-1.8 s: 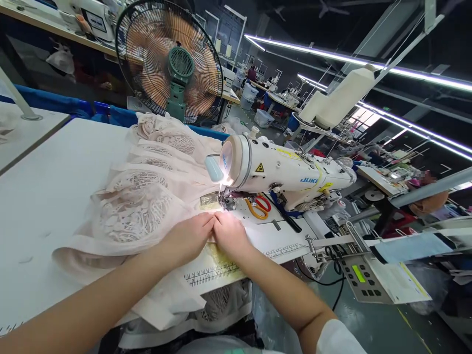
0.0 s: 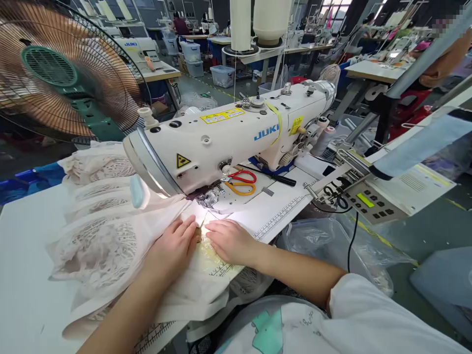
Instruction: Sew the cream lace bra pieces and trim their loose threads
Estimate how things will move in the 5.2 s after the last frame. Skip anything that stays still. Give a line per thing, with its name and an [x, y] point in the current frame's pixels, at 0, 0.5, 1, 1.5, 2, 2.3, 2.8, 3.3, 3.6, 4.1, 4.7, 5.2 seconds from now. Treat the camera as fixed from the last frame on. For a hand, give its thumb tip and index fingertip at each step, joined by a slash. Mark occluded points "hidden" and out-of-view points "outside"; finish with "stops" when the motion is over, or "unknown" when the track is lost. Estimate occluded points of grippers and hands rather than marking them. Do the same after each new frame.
cream lace bra piece: [107, 258] [103, 254] [107, 249] [103, 257] [114, 318] [114, 296] [114, 271] [104, 270] [105, 272] [101, 271] [98, 269] [100, 267]
left hand: [196, 234]/[198, 225] [198, 235]/[200, 222] [192, 223]/[192, 211] [183, 235]/[185, 227] [86, 279]/[112, 258] [92, 274]/[109, 279] [188, 209]/[181, 207] [178, 225]/[182, 229] [193, 238]/[198, 223] [199, 224]/[200, 214] stops
right hand: [211, 244]/[205, 239] [210, 244]/[207, 241] [210, 243]/[207, 240] [193, 311]/[193, 295] [237, 263]/[229, 271] [225, 235]/[220, 238] [196, 260]/[197, 242] [195, 233]/[198, 232] [186, 257]/[186, 248] [205, 246]/[203, 231] stops

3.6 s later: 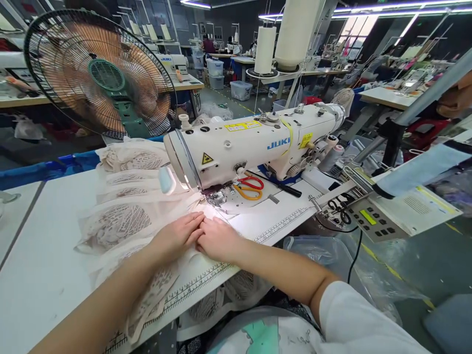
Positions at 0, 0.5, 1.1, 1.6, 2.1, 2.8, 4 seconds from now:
cream lace bra piece: [129, 243] [126, 242] [125, 240] [126, 239] [125, 231] [127, 228] [116, 208]
left hand: [201, 229]/[207, 218] [208, 218]/[208, 210] [209, 219]/[207, 213] [209, 219]/[209, 211] [205, 214]/[206, 207] [198, 218]/[208, 213] [158, 223]/[164, 213]
right hand: [193, 247]/[192, 239] [210, 239]/[210, 226] [211, 238]/[210, 228] [212, 237]/[209, 227] [211, 237]/[209, 223] [211, 237]/[209, 221] [255, 271]/[251, 265]

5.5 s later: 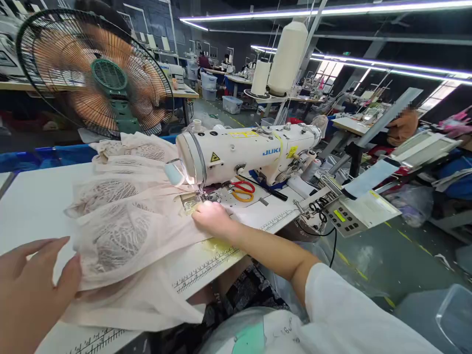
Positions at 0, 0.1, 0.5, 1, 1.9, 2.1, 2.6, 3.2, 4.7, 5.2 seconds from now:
cream lace bra piece: [125, 241] [135, 236] [126, 245] [127, 242] [124, 235] [125, 235] [126, 233] [124, 228] [135, 255] [138, 247]
right hand: [199, 219]/[196, 224] [196, 218]/[194, 223] [210, 233]/[203, 228] [219, 243]/[213, 234] [202, 240]/[200, 223] [203, 240]/[199, 228] [218, 242]/[213, 234] [218, 239]/[213, 234] [204, 220]/[200, 225] [189, 249]/[185, 236]

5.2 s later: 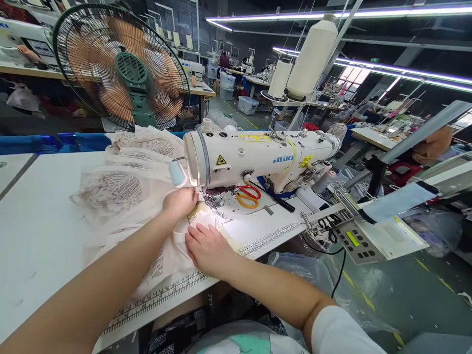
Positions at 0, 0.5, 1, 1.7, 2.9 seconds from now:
cream lace bra piece: [136, 241] [125, 245] [127, 247] [126, 240] [133, 225]
left hand: [199, 198]/[193, 197] [202, 227]/[204, 218] [203, 220]/[205, 212] [203, 217]/[205, 211] [196, 215]/[205, 213]
right hand: [186, 252]/[183, 237] [192, 246]/[195, 238] [208, 236]/[205, 230] [208, 237]/[206, 230] [210, 233]/[208, 225]

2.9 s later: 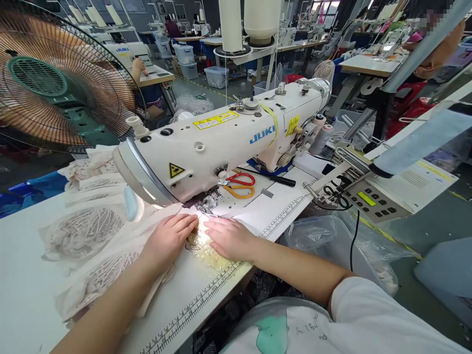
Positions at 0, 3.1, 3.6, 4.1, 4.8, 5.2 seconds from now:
cream lace bra piece: [114, 273] outside outside outside outside outside
red and yellow scissors: [238, 184] [281, 345] outside [291, 325] [277, 323] [287, 319]
right hand: [209, 244]/[205, 235] outside outside outside/[304, 319] outside/[290, 322] outside/[285, 345]

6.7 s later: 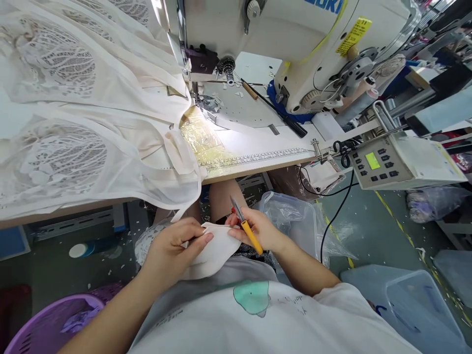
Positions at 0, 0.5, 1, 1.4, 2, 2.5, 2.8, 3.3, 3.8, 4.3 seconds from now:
cream lace bra piece: [199, 254] [192, 252] [193, 262] [195, 256] [192, 248] [188, 254] [199, 248] [200, 247] [209, 245] [217, 240]
red and yellow scissors: [243, 223] [240, 228] [227, 243] [231, 235] [237, 220] [242, 217] [246, 212] [242, 212] [252, 219] [257, 220]
left hand: [209, 234]/[200, 252] [182, 248]/[181, 247] [207, 251]/[204, 256] [208, 242]/[204, 242] [199, 233]/[195, 231] [190, 234]/[185, 235] [198, 232]/[193, 228] [205, 230]/[200, 235] [220, 224]/[213, 234] [226, 220]/[217, 230]
right hand: [226, 236]/[234, 229] [216, 234]/[225, 227] [211, 255]/[220, 245] [211, 253]/[223, 237] [210, 252]/[223, 229] [213, 239]/[222, 221] [212, 238]/[224, 218] [234, 259]/[241, 223] [256, 257]/[269, 226] [264, 259]/[274, 225]

